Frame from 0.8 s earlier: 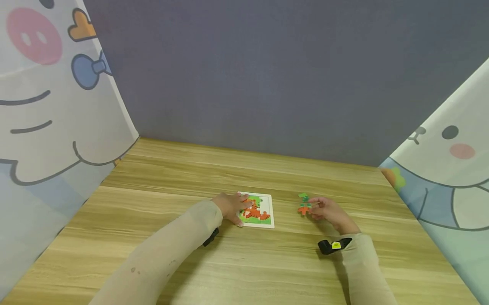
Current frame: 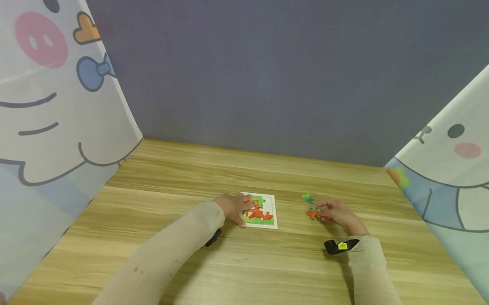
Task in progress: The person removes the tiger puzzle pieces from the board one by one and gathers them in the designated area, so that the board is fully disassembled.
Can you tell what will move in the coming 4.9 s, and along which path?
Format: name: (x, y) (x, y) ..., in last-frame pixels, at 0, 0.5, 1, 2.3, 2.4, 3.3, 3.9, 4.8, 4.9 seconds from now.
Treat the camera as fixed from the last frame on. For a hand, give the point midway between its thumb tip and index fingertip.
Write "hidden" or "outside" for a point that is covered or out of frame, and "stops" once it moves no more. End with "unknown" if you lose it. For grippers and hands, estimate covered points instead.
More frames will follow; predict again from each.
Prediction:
right hand: (321, 214) (322, 214) (323, 215) (276, 214) (275, 215) (267, 227) (266, 228) (265, 224) (264, 224)

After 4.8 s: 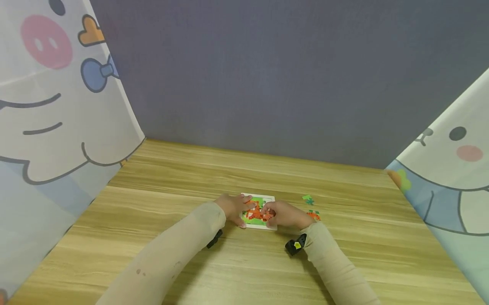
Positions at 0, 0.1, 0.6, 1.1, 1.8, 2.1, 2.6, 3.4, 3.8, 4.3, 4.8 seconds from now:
orange and light green puzzle piece: (269, 217) (269, 217) (269, 216) (270, 214) (285, 215) (294, 217) (306, 220) (319, 223) (319, 227) (317, 229) (317, 232)
right hand: (265, 225) (264, 225) (264, 221) (268, 216) (283, 215) (291, 217) (306, 219) (322, 226) (323, 232) (323, 235) (323, 237)

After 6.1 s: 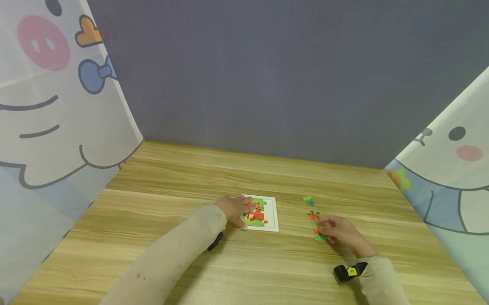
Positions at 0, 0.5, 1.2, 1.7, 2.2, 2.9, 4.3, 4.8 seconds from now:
right hand: (321, 232) (311, 224) (288, 210) (273, 205) (268, 207) (266, 209) (261, 205) (268, 199)

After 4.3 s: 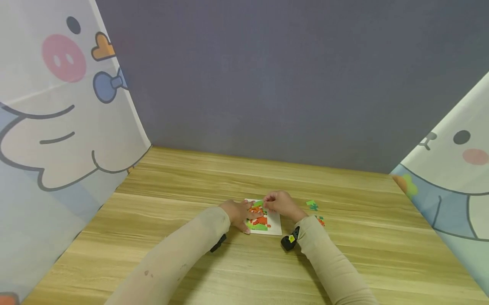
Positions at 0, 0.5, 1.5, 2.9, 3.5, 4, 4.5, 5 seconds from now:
light green puzzle piece with orange patch: (260, 205) (266, 203) (290, 201) (322, 203) (329, 202) (332, 205) stops
right hand: (263, 208) (271, 203) (296, 200) (330, 203) (339, 203) (342, 205) stops

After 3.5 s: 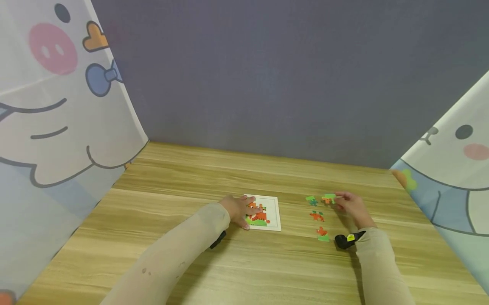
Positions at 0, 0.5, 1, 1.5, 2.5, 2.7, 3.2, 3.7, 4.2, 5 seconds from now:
right hand: (338, 199) (341, 201) (342, 204) (343, 204) (324, 201) (313, 201) (288, 206) (268, 214) stops

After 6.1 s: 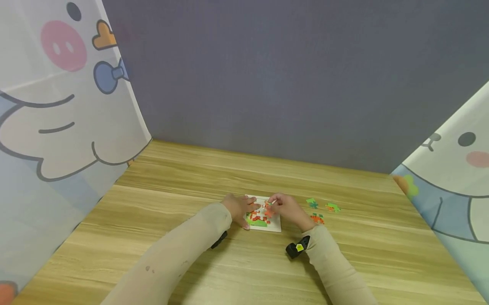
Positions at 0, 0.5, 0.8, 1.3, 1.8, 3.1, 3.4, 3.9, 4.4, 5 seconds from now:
orange and white puzzle piece: (268, 209) (286, 208) (296, 207) (313, 209) (326, 212) (341, 219) (343, 221) (340, 224) stops
right hand: (269, 209) (287, 207) (298, 206) (315, 207) (330, 210) (347, 218) (348, 219) (346, 222) stops

